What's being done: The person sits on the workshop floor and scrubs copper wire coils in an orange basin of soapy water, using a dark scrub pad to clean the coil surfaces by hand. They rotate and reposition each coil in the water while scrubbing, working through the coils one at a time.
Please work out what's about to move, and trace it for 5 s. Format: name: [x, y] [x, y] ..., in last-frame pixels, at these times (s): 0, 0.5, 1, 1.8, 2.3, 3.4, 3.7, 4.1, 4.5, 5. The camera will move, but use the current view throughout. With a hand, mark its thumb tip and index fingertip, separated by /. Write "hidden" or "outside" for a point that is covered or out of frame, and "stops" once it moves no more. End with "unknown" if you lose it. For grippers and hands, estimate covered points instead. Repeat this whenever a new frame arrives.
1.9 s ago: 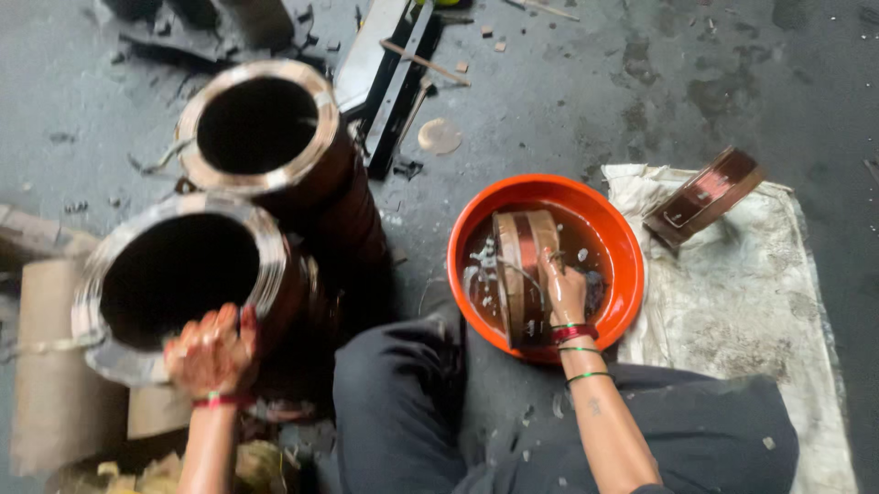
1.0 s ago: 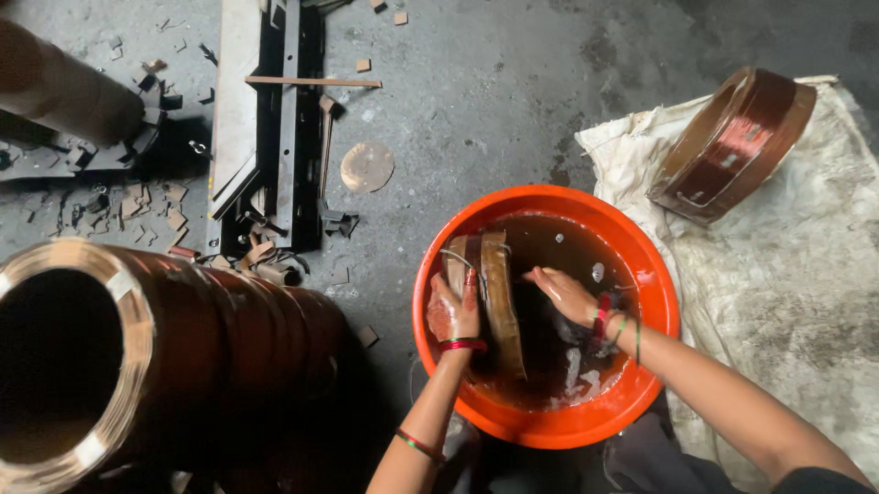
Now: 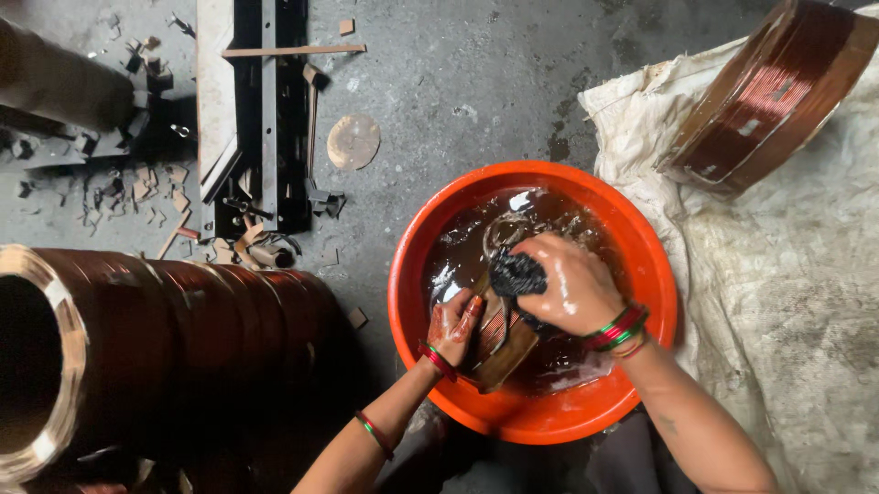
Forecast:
copper wire coil: [501, 322] [505, 324] [505, 329] [502, 335] [496, 320] [482, 311] [475, 334] [482, 358] [469, 343] [513, 344]
dark scrub pad: [518, 274] [543, 273] [504, 285] [543, 282] [497, 314] [548, 233] [517, 287] [508, 319] [482, 283] [536, 275]
left hand: [476, 301]/[472, 307] [460, 309]/[463, 306] [471, 292]/[477, 305] [505, 271]/[493, 292] [429, 329]/[433, 310] [411, 330]/[431, 319] [411, 328]/[432, 320] [429, 341]/[444, 347] [407, 320]/[429, 321] [447, 359]/[463, 350]
right hand: [528, 293]/[522, 251] [525, 260]/[530, 234] [501, 298]/[507, 260] [515, 262]/[532, 237] [471, 369]/[466, 313] [510, 214]/[515, 179] [481, 293]/[490, 252] [493, 318]/[493, 278] [472, 312]/[472, 275] [515, 257]/[513, 233]

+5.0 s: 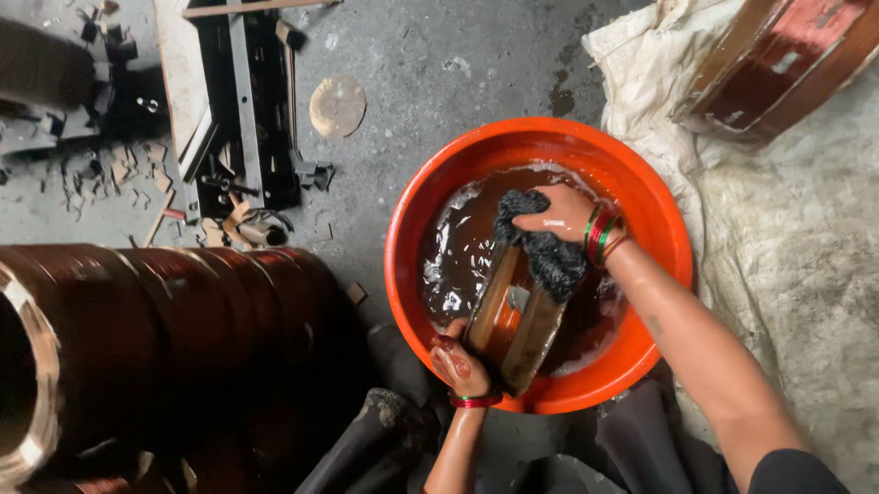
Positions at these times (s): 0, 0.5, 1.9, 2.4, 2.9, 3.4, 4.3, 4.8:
copper wire coil: [518, 313] [557, 322] [502, 298] [489, 293] [491, 266] [510, 274] [461, 291] [478, 268]
dark scrub pad: [540, 244] [606, 242] [516, 248] [502, 216] [578, 260] hidden hidden hidden
left hand: [451, 331]/[466, 320] [528, 373]/[531, 353] [447, 292]/[451, 295] [435, 290]/[450, 312] [423, 271]/[436, 290] [431, 294]/[433, 291] [401, 308]/[413, 318] [424, 276]/[433, 279]
right hand: [517, 224]/[514, 197] [590, 228]/[578, 213] [525, 265]/[517, 224] [491, 223]/[498, 197] [586, 223]/[586, 215] [505, 281]/[482, 290] [476, 281]/[438, 305] [477, 253]/[474, 249]

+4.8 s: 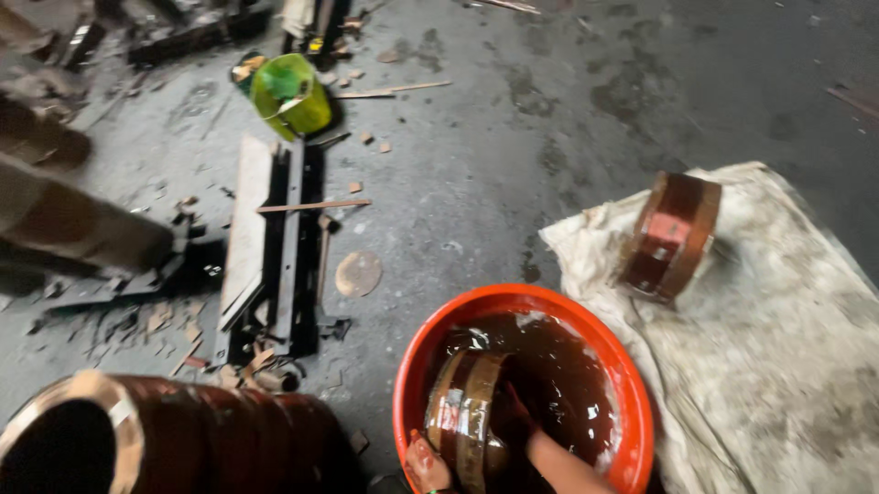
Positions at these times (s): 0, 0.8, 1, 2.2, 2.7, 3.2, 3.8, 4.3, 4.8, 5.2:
copper wire coil: [472, 416] [481, 414] [472, 418] [469, 418] [470, 409] [464, 403] [459, 410] [478, 399] [472, 394] [460, 407]
left hand: [421, 424]/[429, 428] [420, 413]/[432, 424] [410, 412]/[425, 430] [418, 373]/[413, 425] [417, 366]/[420, 414] [409, 458]/[394, 430] [377, 431]/[392, 430] [404, 400]/[426, 411] [400, 395]/[417, 419] [383, 383]/[405, 402]
right hand: [471, 398]/[469, 397] [485, 438]/[480, 430] [492, 426]/[481, 409] [461, 411]/[456, 393] [450, 425]/[443, 432] [473, 388]/[451, 403] [435, 450]/[433, 443] [482, 399]/[473, 381] [452, 420]/[445, 428] [458, 397]/[453, 410]

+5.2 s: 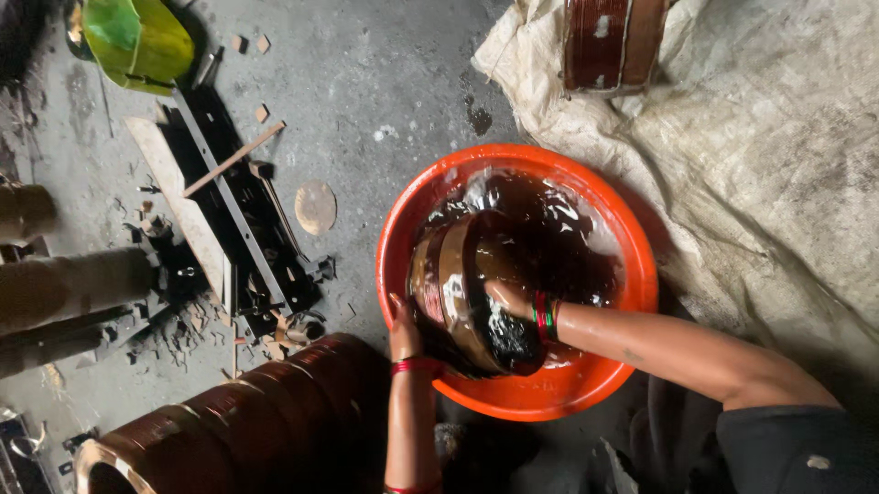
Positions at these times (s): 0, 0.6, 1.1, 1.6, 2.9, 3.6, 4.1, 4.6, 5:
copper wire coil: [470, 291] [465, 294] [452, 291] [461, 295] [495, 279] [481, 285] stops
dark scrub pad: [511, 333] [494, 290] [480, 257] [495, 332] [576, 264] [540, 268] [514, 270] [509, 242] [516, 264]
left hand: [394, 297]/[424, 302] [418, 320]/[431, 322] [393, 302]/[414, 302] [400, 318]/[423, 314] [459, 256]/[462, 266] [489, 329]/[478, 313] [502, 274]/[476, 265] [503, 276]/[474, 267] [501, 280]/[473, 272]
right hand: [468, 279]/[469, 291] [490, 314]/[477, 317] [478, 278]/[462, 267] [473, 321]/[470, 294] [593, 293]/[554, 281] [556, 247]/[548, 212] [511, 278]/[494, 260] [510, 249]/[488, 234] [522, 271]/[496, 257]

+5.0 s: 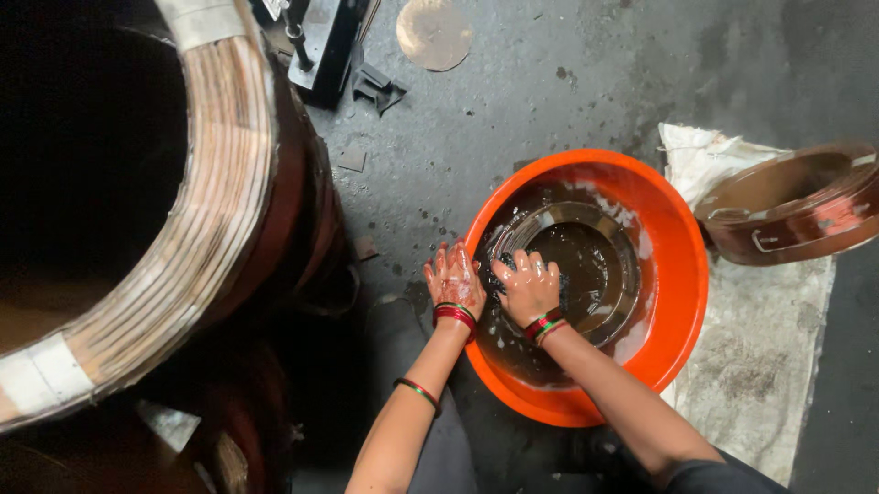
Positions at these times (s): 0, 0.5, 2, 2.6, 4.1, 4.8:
dark scrub pad: [508, 269] [499, 269] [507, 295] [497, 268] [545, 207] [524, 251]
right hand: [503, 277]/[500, 250] [492, 274]/[489, 249] [504, 312]/[492, 285] [492, 277]/[496, 255] [529, 219]/[540, 204] [520, 254]/[520, 230]

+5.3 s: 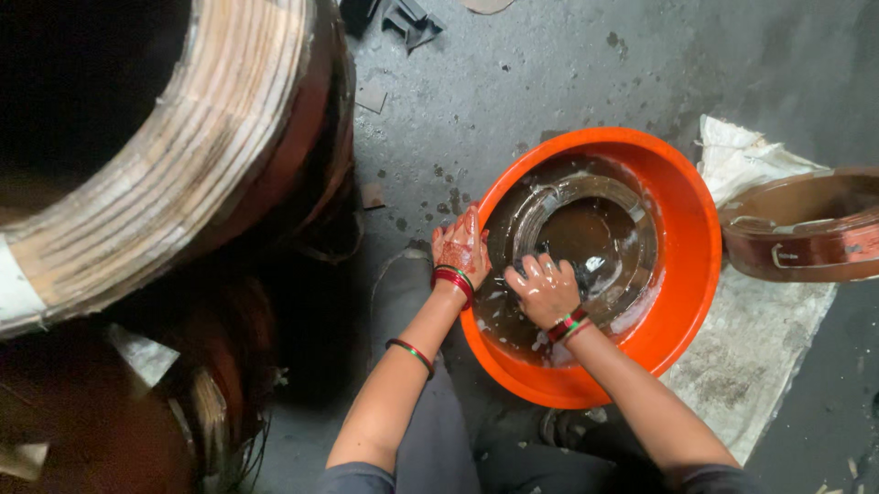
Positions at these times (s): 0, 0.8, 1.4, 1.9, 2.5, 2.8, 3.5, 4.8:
dark scrub pad: [570, 281] [534, 199] [527, 215] [538, 211] [556, 210] [565, 210] [574, 187] [576, 179]
right hand: [519, 284]/[510, 267] [524, 235]/[529, 215] [517, 245]/[522, 223] [524, 224]/[536, 209] [553, 240]/[578, 209] [560, 205]/[573, 191] [561, 187]/[575, 184] [562, 186]/[579, 176]

